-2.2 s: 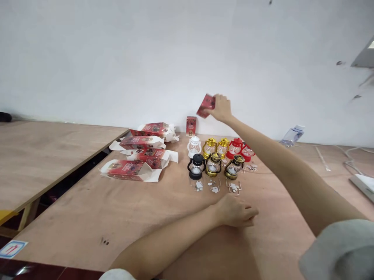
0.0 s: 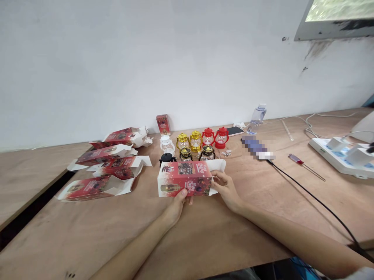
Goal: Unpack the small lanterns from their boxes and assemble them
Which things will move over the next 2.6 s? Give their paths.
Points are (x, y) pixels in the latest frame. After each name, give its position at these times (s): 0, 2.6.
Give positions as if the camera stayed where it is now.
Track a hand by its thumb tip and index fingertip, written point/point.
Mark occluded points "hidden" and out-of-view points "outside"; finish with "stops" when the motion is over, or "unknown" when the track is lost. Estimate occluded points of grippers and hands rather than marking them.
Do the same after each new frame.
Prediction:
red lantern box: (186, 179) (174, 235)
right hand: (208, 182)/(209, 183) (209, 206)/(198, 196)

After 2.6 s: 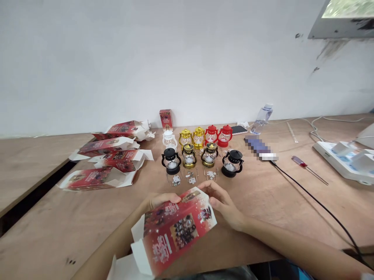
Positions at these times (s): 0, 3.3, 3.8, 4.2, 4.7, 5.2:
red lantern box: (175, 229) (113, 121) (114, 125) (114, 131) stops
black lantern: (232, 163) (234, 164) (231, 162) (235, 166) (208, 192) (201, 184)
wire lantern handle: hidden hidden hidden hidden (209, 184) (198, 178)
right hand: (211, 203)/(200, 192) (226, 171)/(232, 166) (221, 166)/(230, 152) (235, 156)/(235, 152) (213, 185)/(214, 173) (208, 188)/(207, 190)

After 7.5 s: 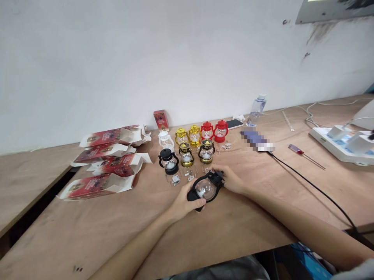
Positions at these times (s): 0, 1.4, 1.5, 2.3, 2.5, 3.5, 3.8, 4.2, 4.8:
black lantern: (205, 189) (201, 184) (200, 184) (200, 183) (199, 182) (192, 188) (193, 189) (190, 187) (183, 183)
wire lantern handle: (219, 174) (229, 151) (226, 154) (222, 163) (222, 164) stops
left hand: (208, 201)/(207, 184) (201, 188)/(201, 177) (200, 188)/(201, 178) (200, 187)/(197, 179) (202, 188)/(193, 183) (196, 191)/(194, 176) (198, 191)/(201, 178) (193, 189)/(203, 178) (187, 184)/(195, 173)
right hand: (212, 176)/(209, 178) (231, 148)/(230, 150) (225, 153)/(225, 155) (218, 162)/(220, 168) (212, 176)/(207, 166) (207, 181)/(205, 174) (207, 189)/(206, 188) (202, 188)/(206, 190) (209, 178)/(213, 181)

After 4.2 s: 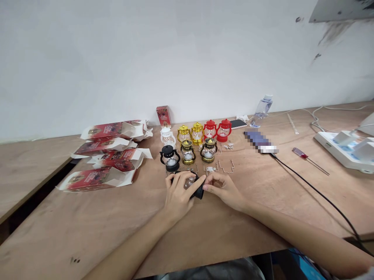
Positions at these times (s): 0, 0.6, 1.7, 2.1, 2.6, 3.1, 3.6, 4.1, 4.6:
black lantern: (191, 185) (184, 181) (191, 189) (191, 190) (193, 192) (193, 191) (192, 190) (193, 192) (193, 194)
left hand: (194, 187)/(204, 177) (187, 182)/(197, 171) (197, 193)/(200, 176) (198, 195)/(202, 179) (200, 198)/(203, 180) (198, 197)/(202, 182) (197, 195)/(202, 181) (201, 196)/(204, 183) (201, 198)/(205, 184)
right hand: (203, 186)/(207, 189) (210, 177)/(214, 180) (205, 192)/(202, 191) (205, 194)/(202, 195) (213, 200)/(199, 199) (212, 199)/(202, 197) (207, 197)/(202, 196) stops

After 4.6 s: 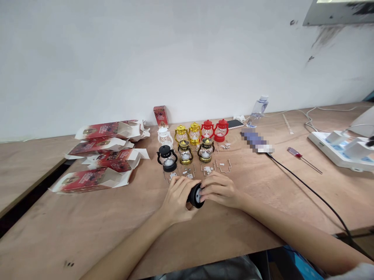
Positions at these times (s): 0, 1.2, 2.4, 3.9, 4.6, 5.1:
white battery cover: (199, 194) (198, 191) (221, 164) stops
left hand: (198, 197)/(202, 184) (197, 196)/(200, 180) (195, 193)/(198, 178) (195, 195)/(200, 181) (196, 195)/(200, 181) (193, 193)/(196, 177)
right hand: (202, 199)/(202, 196) (207, 199)/(201, 199) (203, 189)/(201, 190) (203, 190)/(201, 192) (204, 191)/(202, 194) (218, 163)/(220, 165)

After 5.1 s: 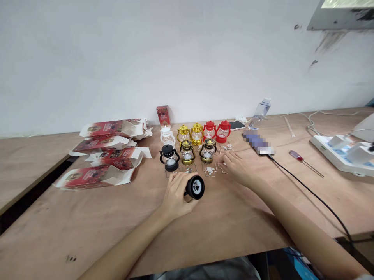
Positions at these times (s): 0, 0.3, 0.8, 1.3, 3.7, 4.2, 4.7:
black lantern: (192, 187) (191, 187) (189, 180) (185, 179) stops
left hand: (194, 192)/(198, 177) (194, 192)/(198, 176) (199, 192)/(211, 191) (188, 183)/(201, 178) stops
right hand: (220, 163)/(221, 166) (223, 163)/(223, 166) (203, 186)/(199, 184) (226, 156)/(223, 156) (218, 151)/(217, 147) (220, 154)/(217, 156) (216, 152)/(214, 152)

